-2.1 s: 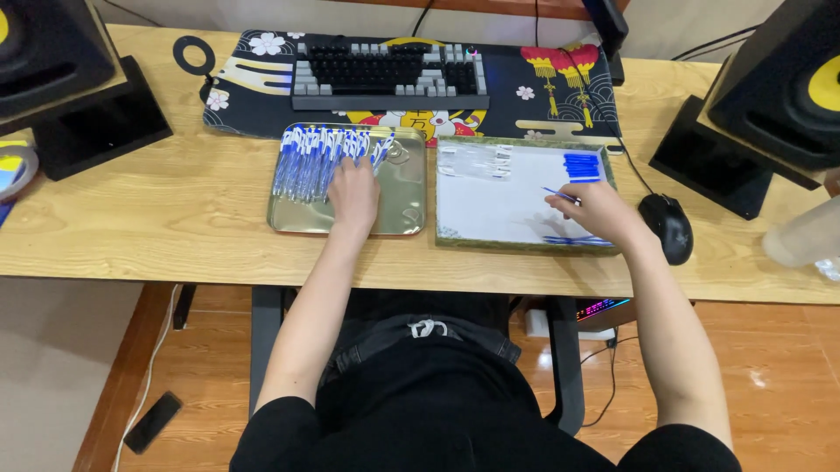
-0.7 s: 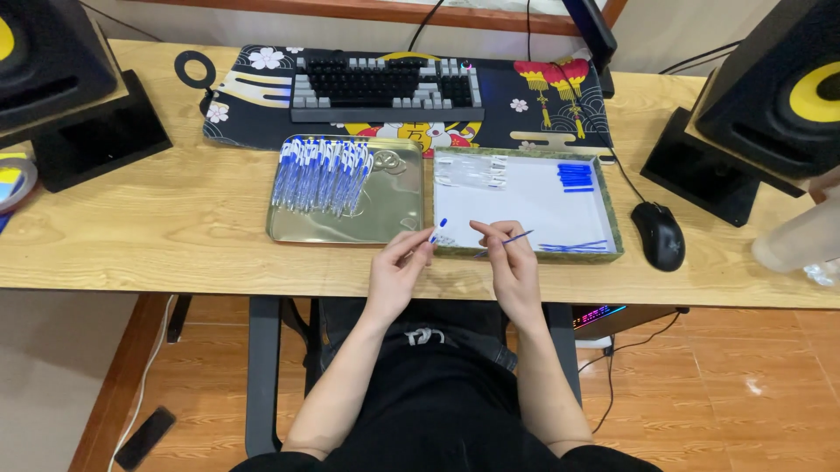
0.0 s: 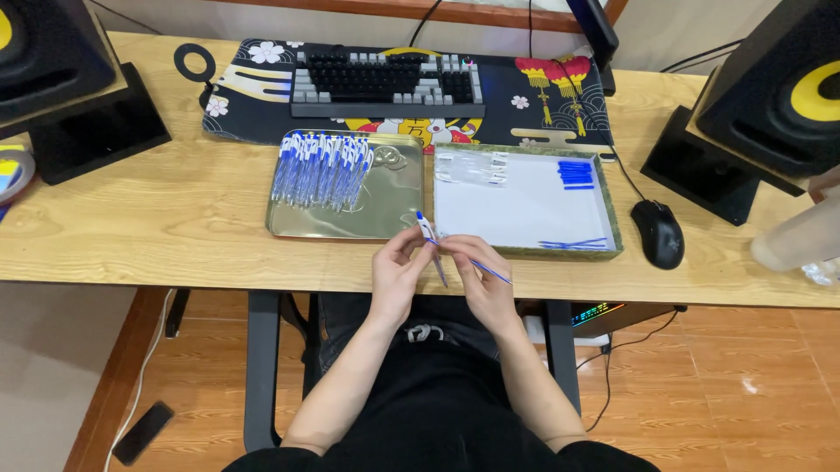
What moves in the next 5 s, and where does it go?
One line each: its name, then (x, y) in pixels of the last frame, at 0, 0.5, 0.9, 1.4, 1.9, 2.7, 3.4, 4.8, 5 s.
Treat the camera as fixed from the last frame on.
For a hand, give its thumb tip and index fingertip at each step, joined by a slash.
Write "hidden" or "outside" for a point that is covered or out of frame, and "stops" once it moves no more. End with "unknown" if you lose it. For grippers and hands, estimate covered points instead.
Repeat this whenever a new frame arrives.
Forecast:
thin blue ink refill: (486, 269) (476, 270) (477, 272) (475, 270) (486, 244) (498, 241) (560, 220) hidden (578, 201)
clear pen with white clip: (432, 246) (431, 248) (429, 245) (430, 246) (437, 242) (443, 258) (450, 266) (439, 259) (439, 259)
blue pen plunger: hidden hidden hidden hidden hidden (460, 242) (497, 218) hidden hidden
left hand: (435, 243)/(432, 222) (433, 240)/(426, 225) (428, 240)/(420, 228) (430, 244)/(423, 230) (446, 253)/(436, 235) (456, 260)/(440, 259) (463, 270)/(455, 251) (445, 252)/(444, 241) (445, 253)/(444, 242)
right hand: (456, 249)/(439, 247) (447, 252)/(435, 242) (447, 252)/(435, 244) (445, 250)/(435, 242) (461, 241)/(453, 242) (458, 245)/(459, 236) (502, 208)/(501, 202) (582, 188)/(578, 175) (581, 189)/(579, 176)

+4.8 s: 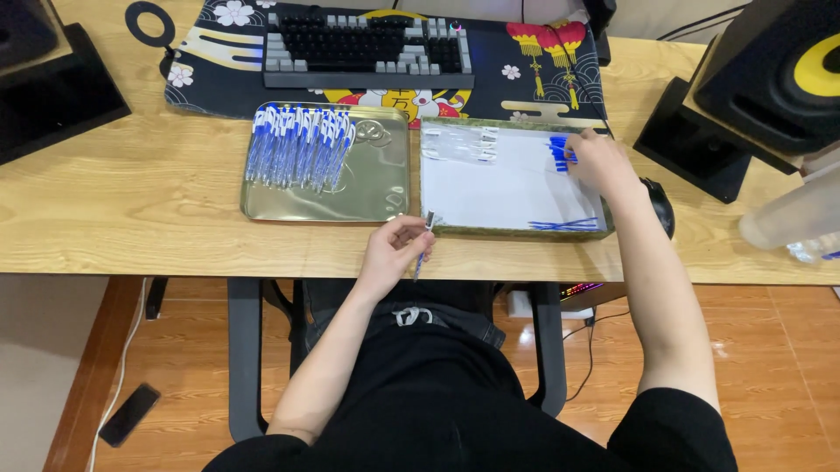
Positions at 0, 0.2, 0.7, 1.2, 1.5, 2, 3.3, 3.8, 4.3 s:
thin blue ink refill: hidden (568, 178) (555, 169) (557, 177) (558, 165) hidden (517, 222) (464, 200) (555, 101)
clear pen with white clip: (424, 243) (424, 242) (426, 242) (426, 242) (427, 242) (427, 242) (433, 217) (430, 191) (512, 71)
thin blue ink refill: hidden hidden hidden hidden hidden hidden hidden (424, 224) (428, 204)
left hand: (430, 236)/(429, 224) (430, 236)/(428, 225) (431, 237)/(430, 225) (431, 236)/(431, 226) (432, 236)/(432, 227) (430, 235)/(431, 226) (392, 215)/(391, 206) (422, 229)/(423, 213) (424, 233)/(429, 224)
right hand: (573, 165)/(568, 150) (571, 165)/(569, 152) (568, 187)/(567, 183) (578, 201)/(571, 194) (577, 187)/(574, 186) (577, 175)/(578, 180) (477, 227)/(474, 214) (428, 206)/(427, 198) (504, 88)/(504, 82)

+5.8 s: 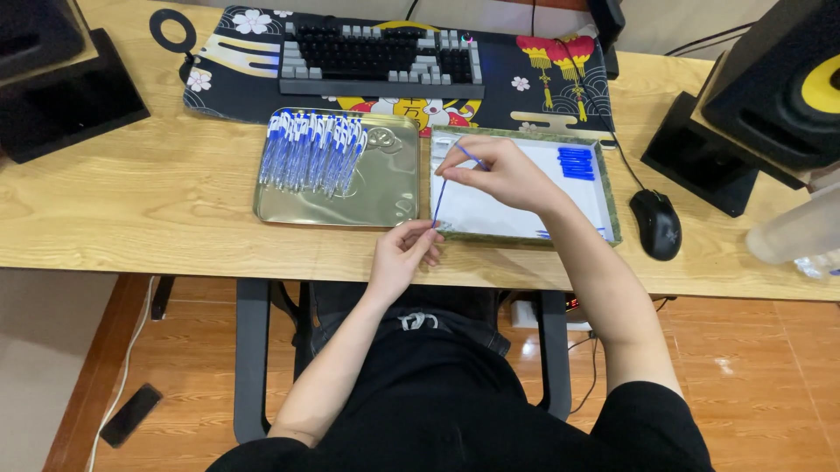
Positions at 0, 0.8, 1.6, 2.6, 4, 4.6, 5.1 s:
thin blue ink refill: (471, 156) (451, 194) (456, 203) (558, 209) (555, 186) (547, 206) (517, 219)
thin blue ink refill: (438, 203) (438, 200) (438, 208) (558, 225) hidden hidden hidden
clear pen with white clip: hidden hidden hidden hidden (354, 147) (351, 143) (456, 223)
left hand: (433, 234)/(438, 224) (432, 232)/(437, 221) (437, 234)/(441, 223) (435, 228)/(444, 222) (367, 181)/(360, 176) (348, 172)/(351, 173) (430, 247)/(432, 236)
right hand: (446, 174)/(438, 173) (445, 215)/(444, 209) (440, 214)/(428, 207) (567, 223)/(563, 222) (549, 195)/(541, 204) (540, 212)/(524, 211) (491, 221)/(483, 201)

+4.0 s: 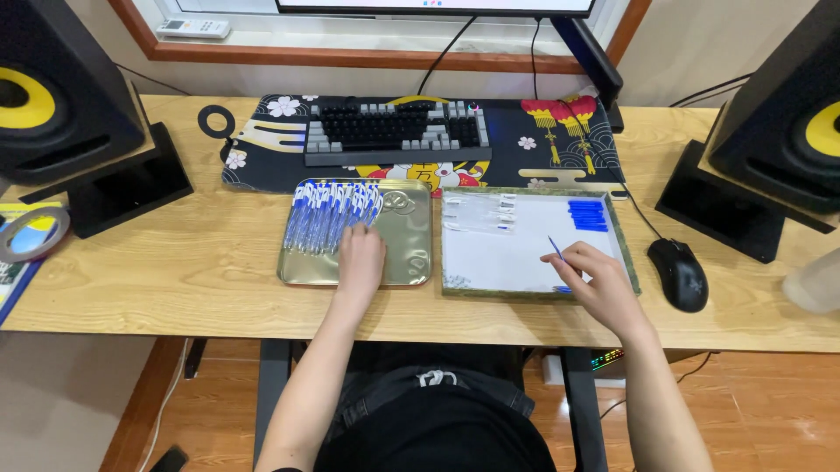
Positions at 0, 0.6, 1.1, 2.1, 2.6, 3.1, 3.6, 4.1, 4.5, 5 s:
thin blue ink refill: (556, 249) (547, 270) (519, 284) (498, 316) (477, 331) (480, 307) (479, 307) (518, 287) (484, 305) (485, 304)
clear pen with white clip: (369, 215) (366, 211) (459, 290) (437, 288) (429, 302) (436, 307) (433, 310) (434, 312) (437, 309) (443, 316)
left hand: (381, 246)/(375, 242) (365, 237)/(367, 238) (435, 313)/(437, 302) (435, 297)/(436, 279) (429, 296)/(425, 281) (443, 310)/(433, 288) (439, 310)/(433, 293) (442, 315)/(432, 295) (450, 315)/(435, 300) (458, 316)/(443, 310)
right hand: (551, 258)/(545, 267) (541, 276)/(526, 276) (494, 286)/(486, 266) (466, 300)/(448, 296) (447, 308)/(435, 300) (453, 305)/(449, 299) (450, 307)/(447, 304) (494, 289)/(475, 282) (454, 308)/(447, 298) (448, 311)/(450, 299)

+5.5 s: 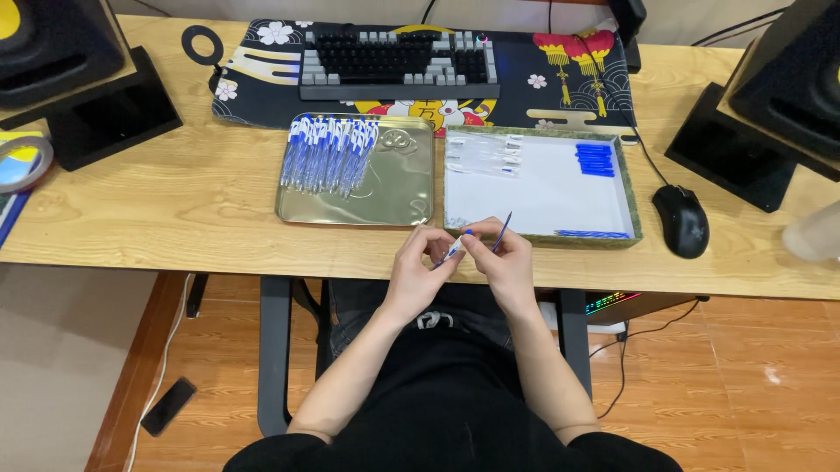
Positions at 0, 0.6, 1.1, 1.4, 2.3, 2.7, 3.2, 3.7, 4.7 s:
thin blue ink refill: (503, 232) (518, 225) (522, 220) (541, 214) hidden hidden (595, 145) (585, 159) (473, 265)
clear pen with white clip: (450, 252) (456, 250) (457, 248) (459, 248) (456, 239) (457, 240) (458, 239) (449, 260) (435, 238)
blue pen plunger: (469, 233) (473, 235) (478, 229) (493, 223) hidden hidden hidden hidden hidden
left hand: (463, 253)/(452, 241) (465, 256)/(456, 243) (465, 258)/(461, 240) (465, 259)/(464, 241) (461, 251)/(461, 231) (463, 250)/(463, 232) (462, 249)/(462, 233) (455, 245)/(461, 232) (429, 230)/(421, 206)
right hand: (464, 236)/(463, 228) (478, 229)/(477, 222) (487, 222)/(481, 219) (508, 217)/(500, 210) (596, 145)/(591, 140) (600, 149)/(595, 144) (602, 152)/(600, 142) (575, 151)/(565, 144) (457, 270)/(449, 233)

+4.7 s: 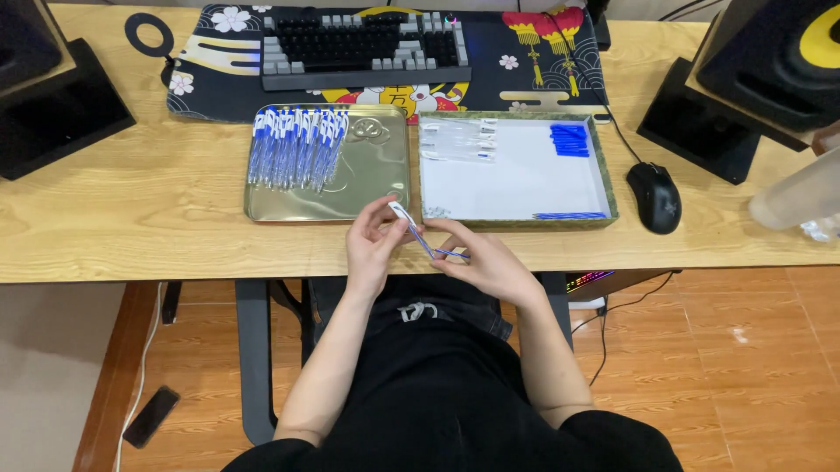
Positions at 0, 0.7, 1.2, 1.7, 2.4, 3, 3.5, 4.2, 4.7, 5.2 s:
thin blue ink refill: (451, 254) (468, 239) (510, 211) (475, 183) (468, 125) (458, 127) (449, 175) stops
clear pen with white clip: (412, 229) (420, 235) (460, 212) (438, 175) (451, 123) (444, 125) hidden hidden hidden hidden
thin blue ink refill: hidden hidden hidden (433, 221) (426, 208) (430, 209) (430, 209) (438, 207) (439, 207) (434, 203)
left hand: (405, 221)/(395, 197) (386, 216)/(394, 210) (418, 227)/(420, 214) (434, 235)/(432, 218) stops
right hand: (436, 261)/(426, 223) (446, 253)/(448, 254) (466, 215)/(463, 202) (437, 185)/(435, 178) (479, 129)/(473, 121) (466, 135)/(463, 125) (431, 192)/(422, 188) (453, 198)/(446, 191) (447, 201)/(440, 193) (442, 191)/(435, 193)

